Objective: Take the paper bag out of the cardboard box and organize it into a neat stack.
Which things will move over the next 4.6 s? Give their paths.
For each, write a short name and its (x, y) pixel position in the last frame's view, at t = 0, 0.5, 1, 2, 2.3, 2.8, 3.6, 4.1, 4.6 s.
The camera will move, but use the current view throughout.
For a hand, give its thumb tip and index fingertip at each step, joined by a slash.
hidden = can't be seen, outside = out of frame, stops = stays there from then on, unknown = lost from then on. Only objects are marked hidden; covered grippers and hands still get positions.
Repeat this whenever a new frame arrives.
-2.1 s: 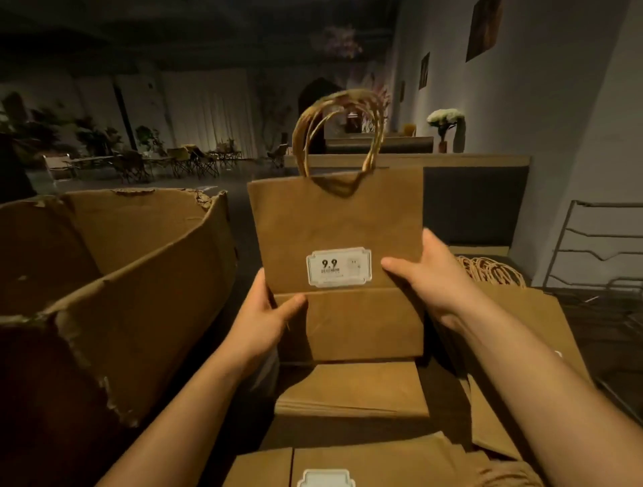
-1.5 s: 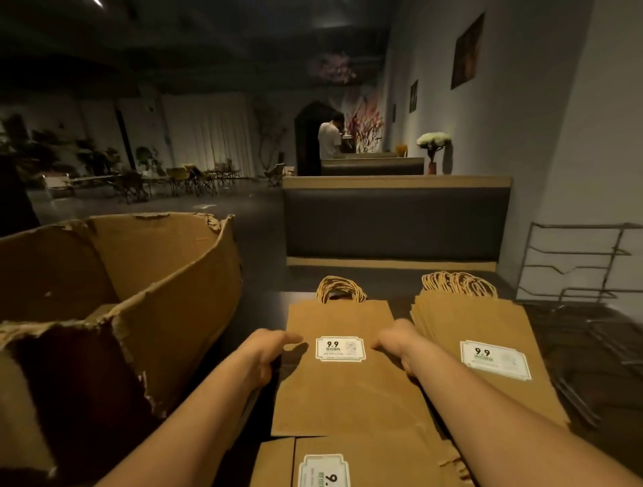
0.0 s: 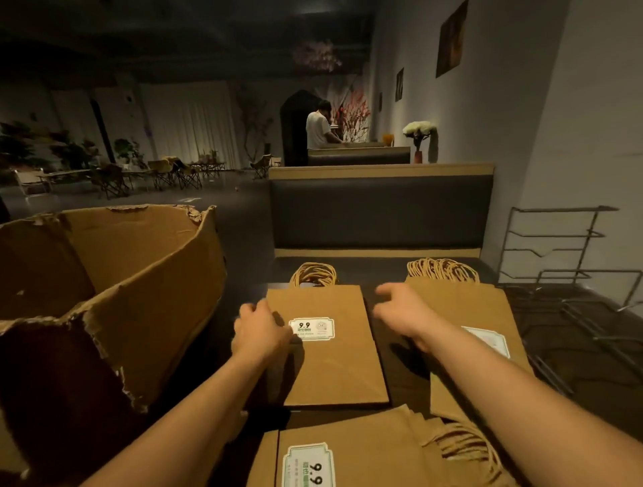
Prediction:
stack of wide brown paper bags: (327, 343) (306, 340) stops
stack of narrow brown paper bags: (477, 336) (469, 342) (455, 329) (456, 304) (449, 300) (458, 299) (439, 313) (445, 328) (453, 336)
left hand: (294, 328)/(268, 302) (452, 334)/(444, 340) (453, 316)/(420, 304) (464, 309)/(427, 280) (465, 322)/(424, 290) (460, 321)/(421, 288) (444, 330)/(426, 329) (386, 345)/(386, 331) (366, 482)/(335, 462)
right hand: (378, 312)/(374, 288) (469, 334)/(472, 322) (453, 313)/(461, 301) (457, 324)/(476, 317) (448, 319)/(459, 316) (463, 316)/(460, 308) (437, 308)/(453, 317) (433, 298)/(459, 296) outside

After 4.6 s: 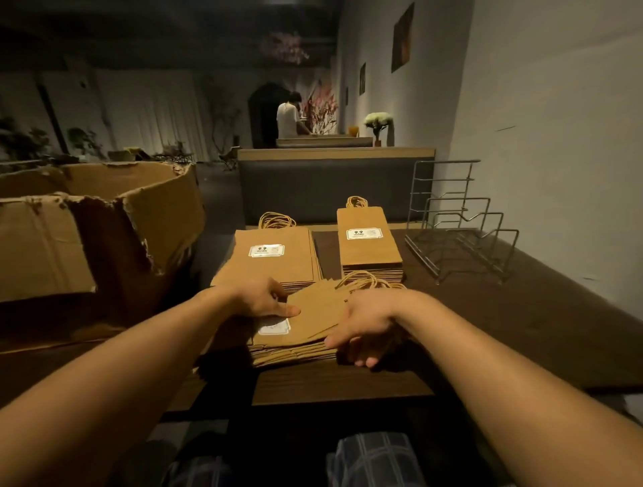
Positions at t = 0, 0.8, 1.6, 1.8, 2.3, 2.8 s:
stack of medium brown paper bags: (296, 323) (288, 315) (280, 255) (289, 272) (293, 263) (314, 291)
left hand: (303, 310)/(286, 311) (298, 292)/(279, 270) (260, 250)/(246, 224) (287, 289)/(267, 267) (285, 310)/(272, 276) (282, 312)/(297, 287)
right hand: (324, 336)/(343, 346) (309, 314)/(354, 300) (283, 254)/(298, 241) (296, 303)/(298, 303) (278, 288)/(307, 277) (354, 253)/(371, 243)

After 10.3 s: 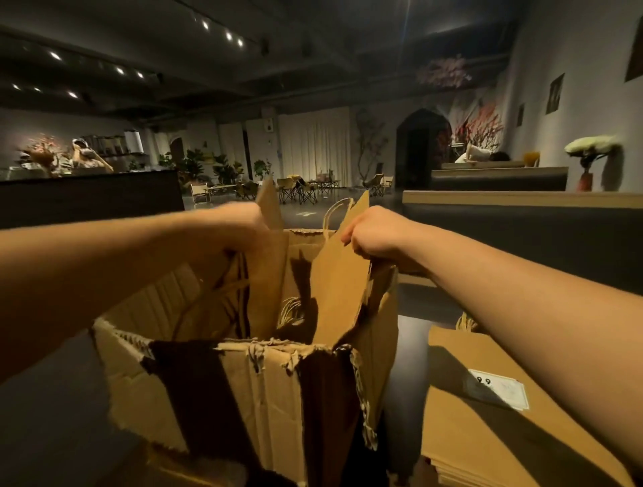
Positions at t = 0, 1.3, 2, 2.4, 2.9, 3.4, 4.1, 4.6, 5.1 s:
small bunch of wide brown paper bags: (337, 276) (486, 185) outside outside outside outside outside outside outside
left hand: (265, 243)/(259, 249) (385, 161)/(344, 151) outside outside outside outside outside outside outside
right hand: (356, 240)/(346, 243) (588, 152)/(576, 136) outside outside outside outside outside outside outside

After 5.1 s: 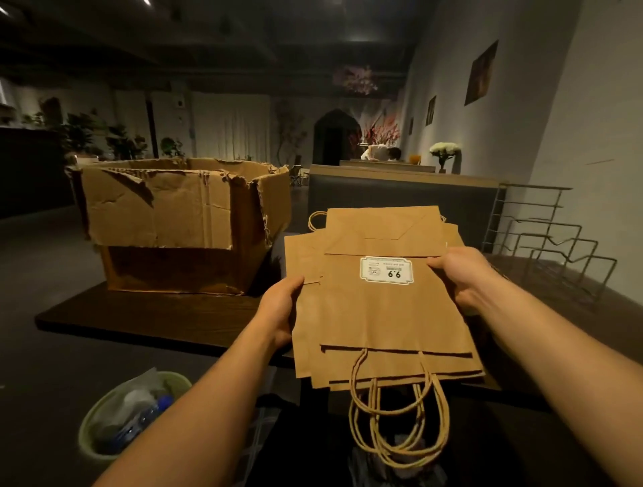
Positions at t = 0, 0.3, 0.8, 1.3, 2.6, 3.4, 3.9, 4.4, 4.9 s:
small bunch of wide brown paper bags: (382, 294) (380, 298) (414, 282) (447, 137) (392, 174) (404, 231) (399, 142) (400, 177) (389, 223)
left hand: (308, 276)/(319, 280) (312, 277)/(318, 276) (303, 279)/(315, 280) (312, 288)/(322, 286) (346, 188)/(338, 169) (371, 255)/(360, 241) (437, 210)/(396, 168) (363, 193)/(361, 182) (361, 251)/(349, 237)
right hand: (427, 262)/(423, 257) (418, 270)/(420, 269) (494, 252)/(493, 251) (469, 178)/(472, 168) (436, 199)/(436, 196) (436, 247)/(440, 252) (409, 229)/(410, 225) (433, 194)/(451, 181) (425, 250)/(436, 245)

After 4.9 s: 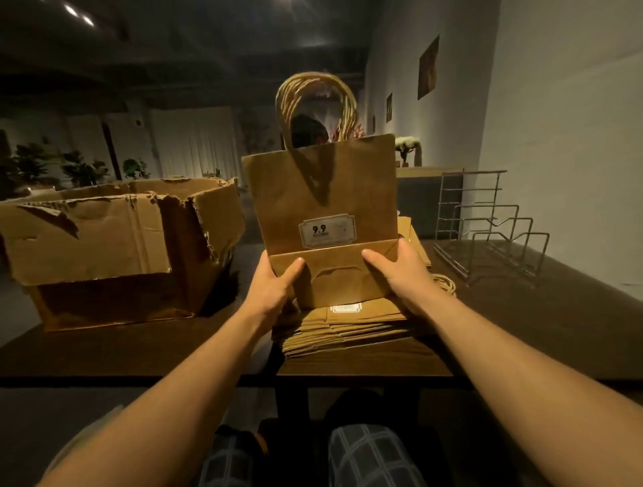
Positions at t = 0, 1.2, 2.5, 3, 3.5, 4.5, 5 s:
stack of wide brown paper bags: (260, 267) (260, 267) (297, 182) (298, 194) (304, 217) (312, 254) (312, 254)
stack of medium brown paper bags: (347, 326) (347, 326) (347, 326) (347, 326) (347, 326) (375, 292) (401, 321)
small bunch of wide brown paper bags: (327, 223) (310, 250) hidden hidden hidden hidden hidden
left hand: (302, 255)/(291, 242) (280, 260)/(270, 254) (274, 217)/(254, 204) (285, 223)/(271, 219) (293, 227)/(274, 239) (357, 316)/(335, 313) (361, 313)/(332, 311)
right hand: (363, 246)/(375, 239) (328, 240)/(334, 237) (320, 203)/(326, 220) (319, 210)/(330, 217) (329, 218)/(332, 223) (374, 291)/(376, 295) (363, 310)/(359, 314)

